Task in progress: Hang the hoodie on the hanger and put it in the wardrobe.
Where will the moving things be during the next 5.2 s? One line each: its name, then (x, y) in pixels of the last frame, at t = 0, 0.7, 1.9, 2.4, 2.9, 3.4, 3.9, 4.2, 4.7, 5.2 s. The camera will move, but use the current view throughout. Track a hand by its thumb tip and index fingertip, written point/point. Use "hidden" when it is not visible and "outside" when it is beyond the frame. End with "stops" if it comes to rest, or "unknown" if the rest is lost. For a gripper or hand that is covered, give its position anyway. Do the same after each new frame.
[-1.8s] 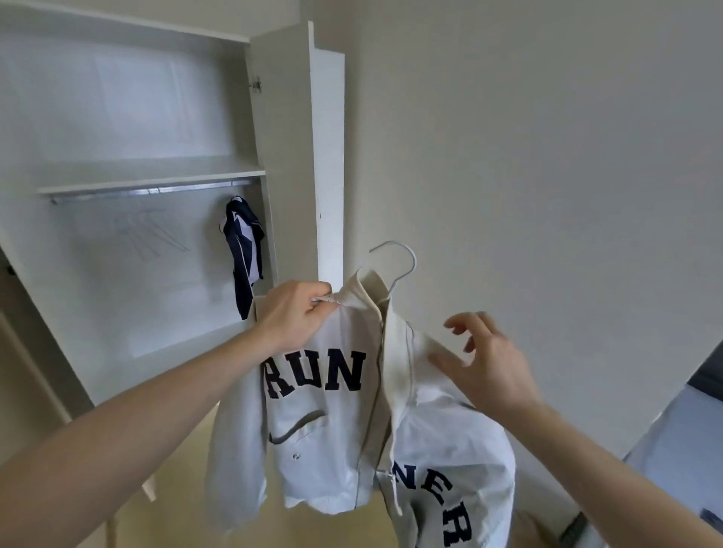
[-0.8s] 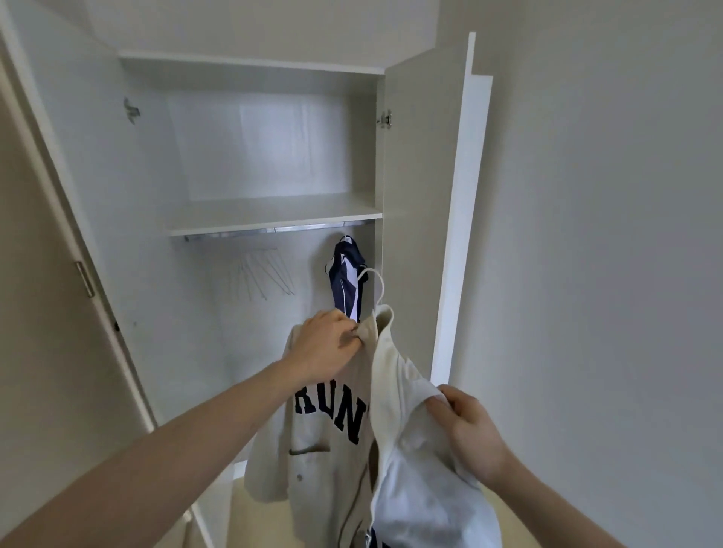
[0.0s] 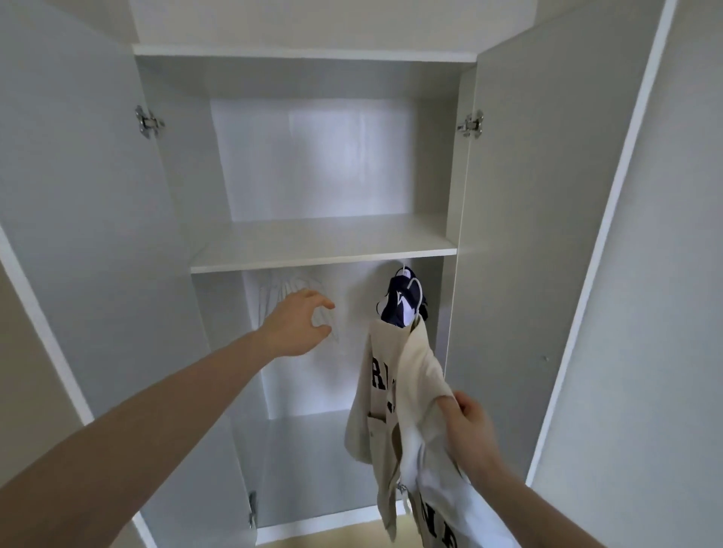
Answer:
white hoodie with dark lettering: (407, 424) (367, 390) (389, 365) (396, 370) (397, 369) (383, 369) (363, 381) stops
white wire hanger: (415, 316) (369, 277) hidden hidden hidden hidden hidden hidden hidden hidden
white wire hanger: hidden (330, 318) (330, 318) (330, 318) (330, 318) (330, 318) (331, 315) (332, 310) (342, 305) (351, 315)
left hand: (327, 329)/(330, 308) (311, 266)/(311, 248) (327, 249)/(314, 243) stops
right hand: (442, 398)/(451, 421) (379, 344)/(376, 353) (393, 286)/(390, 294) (398, 303)/(401, 299) (397, 312)/(404, 302) (385, 310)/(382, 300) (333, 317)/(335, 318) (340, 320)/(334, 322) (347, 313)/(340, 314) (360, 331)/(354, 332)

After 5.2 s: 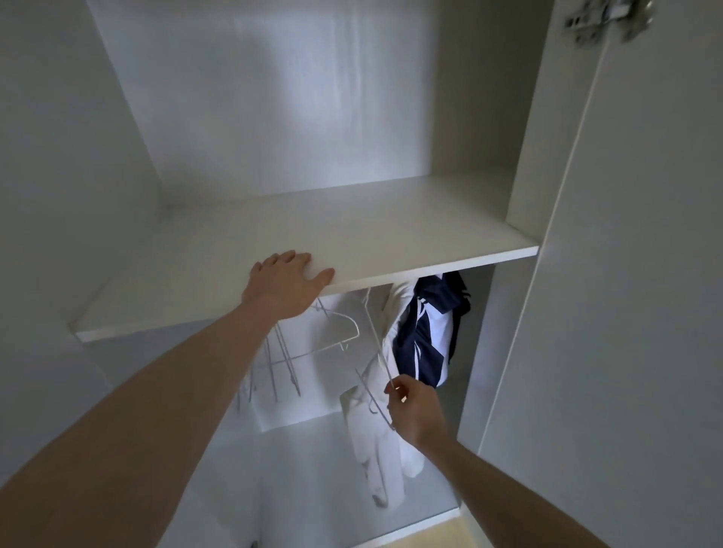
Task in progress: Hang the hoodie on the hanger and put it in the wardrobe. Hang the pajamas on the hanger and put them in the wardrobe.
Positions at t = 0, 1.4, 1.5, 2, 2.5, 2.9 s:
left hand: (330, 271)/(307, 256) outside outside unknown

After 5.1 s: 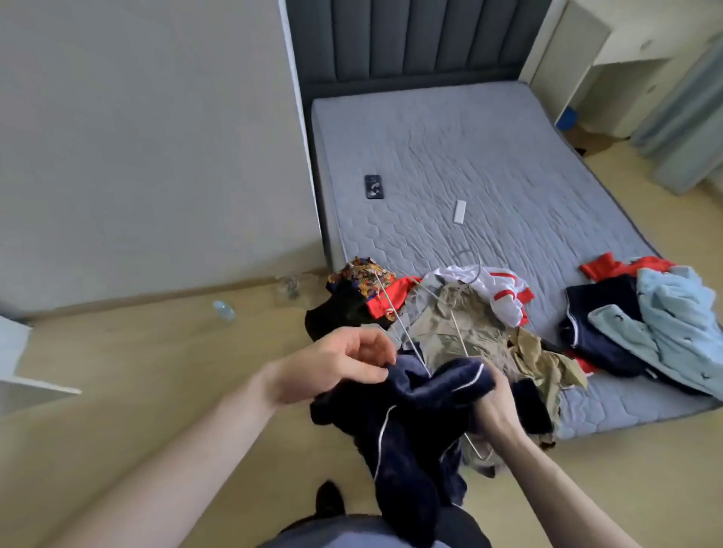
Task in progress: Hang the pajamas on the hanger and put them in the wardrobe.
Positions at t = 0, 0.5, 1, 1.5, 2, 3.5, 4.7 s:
white wire hanger: (432, 322) (290, 320) (328, 231) (273, 324) (296, 316) (261, 305) (360, 274)
navy pajama top with white piping: (412, 429) (315, 450) (346, 380) (213, 474) (232, 424) (199, 442) (274, 438)
left hand: (386, 378)/(390, 367) (254, 479)/(254, 434) (263, 414)/(269, 424) (235, 320)/(253, 341) (194, 430)/(200, 405) (157, 293)/(182, 280) (162, 366)/(170, 370)
right hand: (463, 373)/(453, 371) (370, 392)/(342, 381) (410, 316)/(376, 301) (252, 476)/(295, 414) (285, 375)/(269, 370) (236, 404)/(259, 390) (400, 355)/(396, 347)

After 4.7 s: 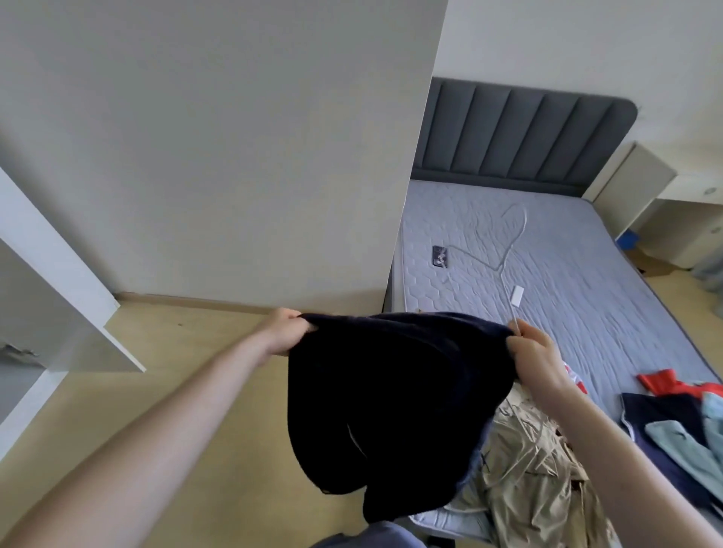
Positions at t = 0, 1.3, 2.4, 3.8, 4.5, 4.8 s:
white wire hanger: (494, 288) (391, 335) (392, 334) (367, 290) (362, 243) (376, 249)
navy pajama top with white piping: (395, 401) (269, 382) (326, 373) (342, 369) (368, 334) (382, 327)
left hand: (314, 328)/(316, 334) (275, 278)/(267, 297) (380, 276)/(388, 286) (307, 262)/(298, 272) (330, 258)/(324, 278) (334, 254)/(335, 276)
right hand: (512, 357)/(515, 345) (457, 319)/(460, 352) (423, 339)/(439, 381) (471, 348)/(469, 349) (417, 334)/(404, 326) (449, 283)/(443, 280)

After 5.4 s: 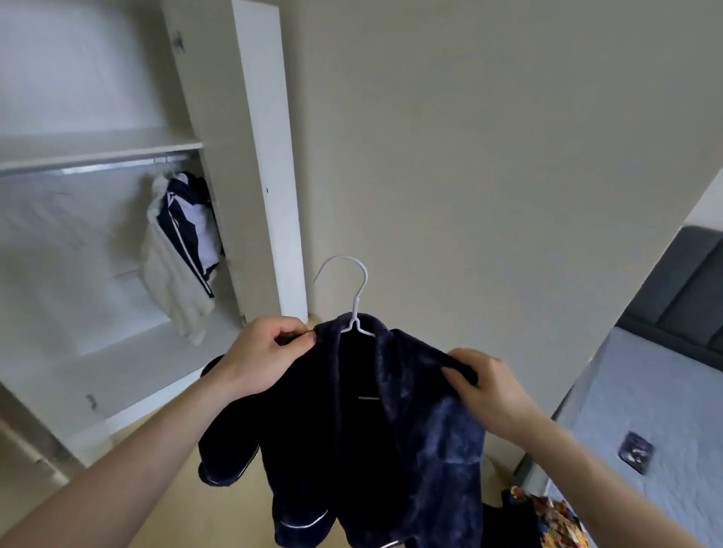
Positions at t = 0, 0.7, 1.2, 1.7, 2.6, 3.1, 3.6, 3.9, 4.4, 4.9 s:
white wire hanger: (357, 339) (169, 274) (144, 215) (147, 187) (108, 171) (101, 178) (114, 176) (107, 174) (137, 177) (123, 179)
navy pajama top with white piping: (367, 435) (164, 334) (140, 271) (157, 231) (94, 211) (98, 209) (111, 209) (104, 211) (103, 220) (119, 221)
left hand: (315, 334)/(309, 354) (148, 283)/(157, 271) (109, 254)/(109, 249) (96, 198)/(93, 193) (49, 142)/(48, 138) (61, 148)/(54, 146) stops
right hand: (445, 368)/(440, 372) (229, 307)/(232, 323) (176, 254)/(169, 265) (171, 220)/(164, 226) (119, 201)/(113, 205) (120, 202)/(114, 206) (129, 199)/(124, 202) (116, 196)/(111, 198) (139, 201)/(135, 202) (133, 202)/(137, 209)

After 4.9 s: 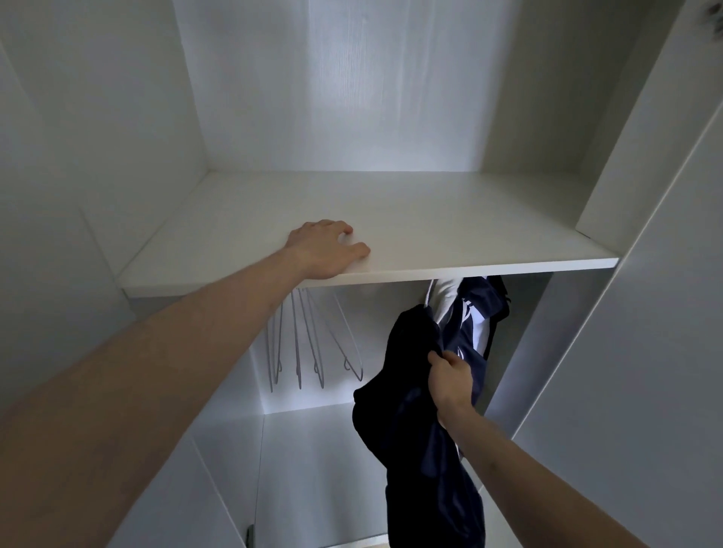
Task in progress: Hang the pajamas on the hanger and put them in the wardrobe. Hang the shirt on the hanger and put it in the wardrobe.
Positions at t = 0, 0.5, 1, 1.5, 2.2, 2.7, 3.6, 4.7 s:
navy pajama top with white piping: (412, 429) (396, 392) (392, 375) (418, 385) (398, 390) (398, 390) (398, 390) hidden
white wire hanger: (345, 337) (345, 337) (345, 337) (345, 337) (352, 332) (358, 329) (425, 410) hidden
left hand: (366, 247)/(350, 230) (364, 246)/(348, 229) (366, 244)/(350, 229) (366, 245)/(350, 228) (366, 244)/(350, 227) (366, 243)/(350, 226) (365, 251)/(367, 236) unknown
right hand: (434, 359)/(432, 368) (430, 323)/(430, 337) (439, 309)/(435, 319) (439, 336)/(449, 321) (368, 333)/(367, 343) (370, 334)/(370, 343) (457, 463)/(454, 477) unknown

